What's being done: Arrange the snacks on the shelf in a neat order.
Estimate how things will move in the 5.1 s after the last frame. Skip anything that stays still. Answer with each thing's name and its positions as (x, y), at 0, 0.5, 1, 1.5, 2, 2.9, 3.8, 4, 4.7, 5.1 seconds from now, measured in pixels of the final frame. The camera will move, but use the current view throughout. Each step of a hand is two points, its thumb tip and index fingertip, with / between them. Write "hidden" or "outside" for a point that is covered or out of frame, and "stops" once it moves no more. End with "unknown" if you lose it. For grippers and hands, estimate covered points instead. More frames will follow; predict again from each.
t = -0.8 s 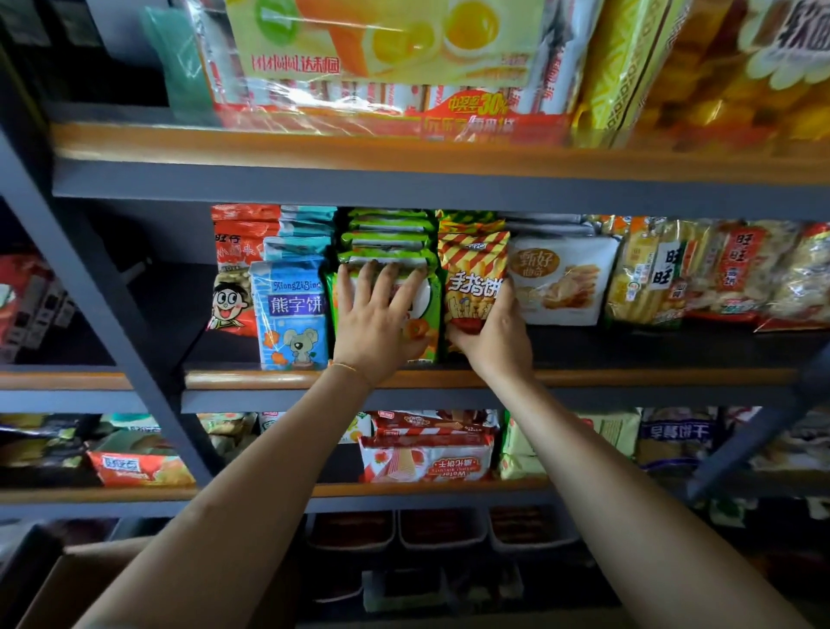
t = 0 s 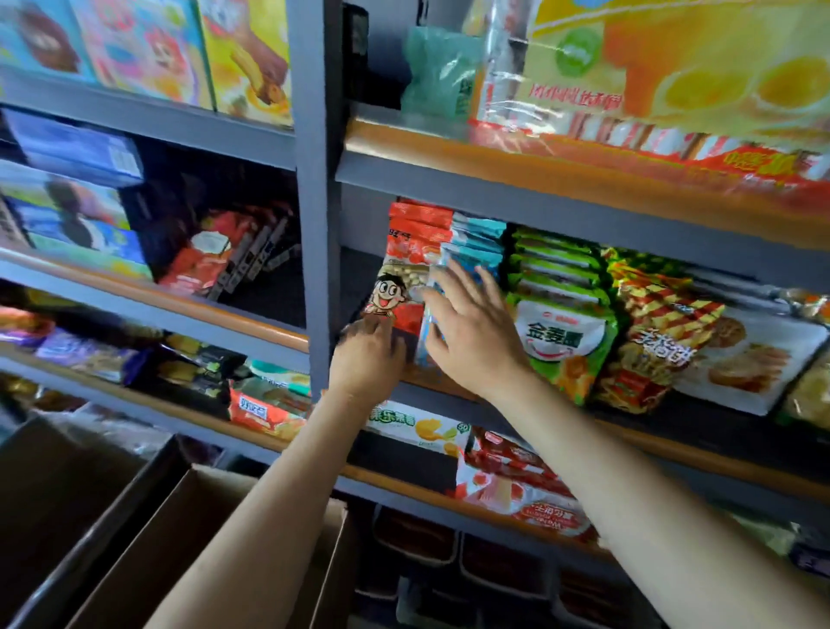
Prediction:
left hand: (397, 335)/(386, 333) (395, 308)/(370, 269) (407, 302)/(387, 279) (400, 292)/(391, 283) (390, 296)/(382, 261) (388, 251)/(394, 272) (377, 253)/(386, 265) (385, 250)/(383, 262) (383, 302)/(375, 277) (384, 305)/(374, 280)
right hand: (437, 325)/(429, 295) (421, 311)/(436, 265) (426, 305)/(438, 263) (423, 305)/(440, 263) (429, 301)/(439, 264) (430, 301)/(439, 265) (429, 300)/(439, 266) (430, 300)/(439, 266) stops

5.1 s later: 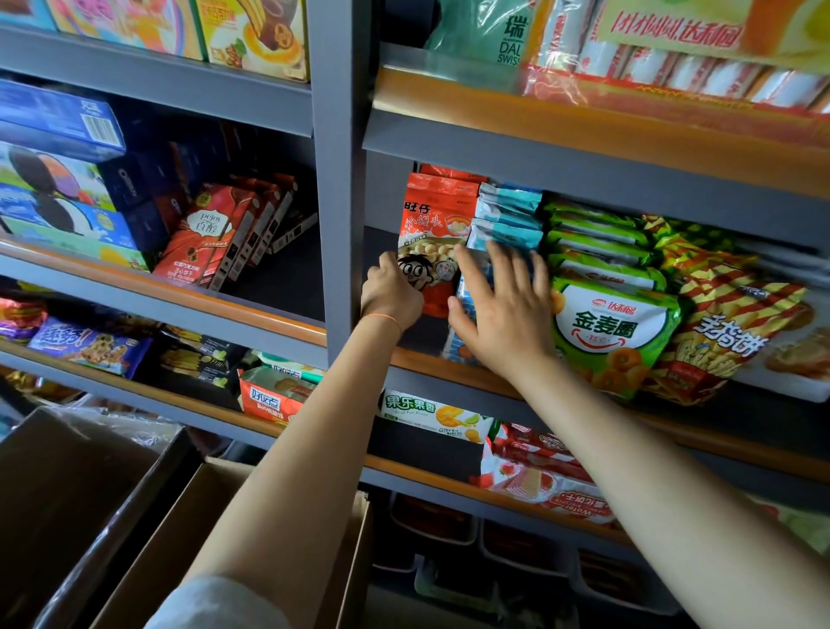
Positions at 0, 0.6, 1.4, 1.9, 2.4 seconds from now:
left hand: (408, 291)/(394, 262) (421, 292)/(418, 279) (433, 309)/(442, 310) (434, 308)/(434, 311) (432, 297)/(430, 300)
right hand: (459, 291)/(468, 242) (473, 319)/(470, 268) (475, 319)/(471, 271) (476, 319)/(470, 269) (496, 326)/(492, 272)

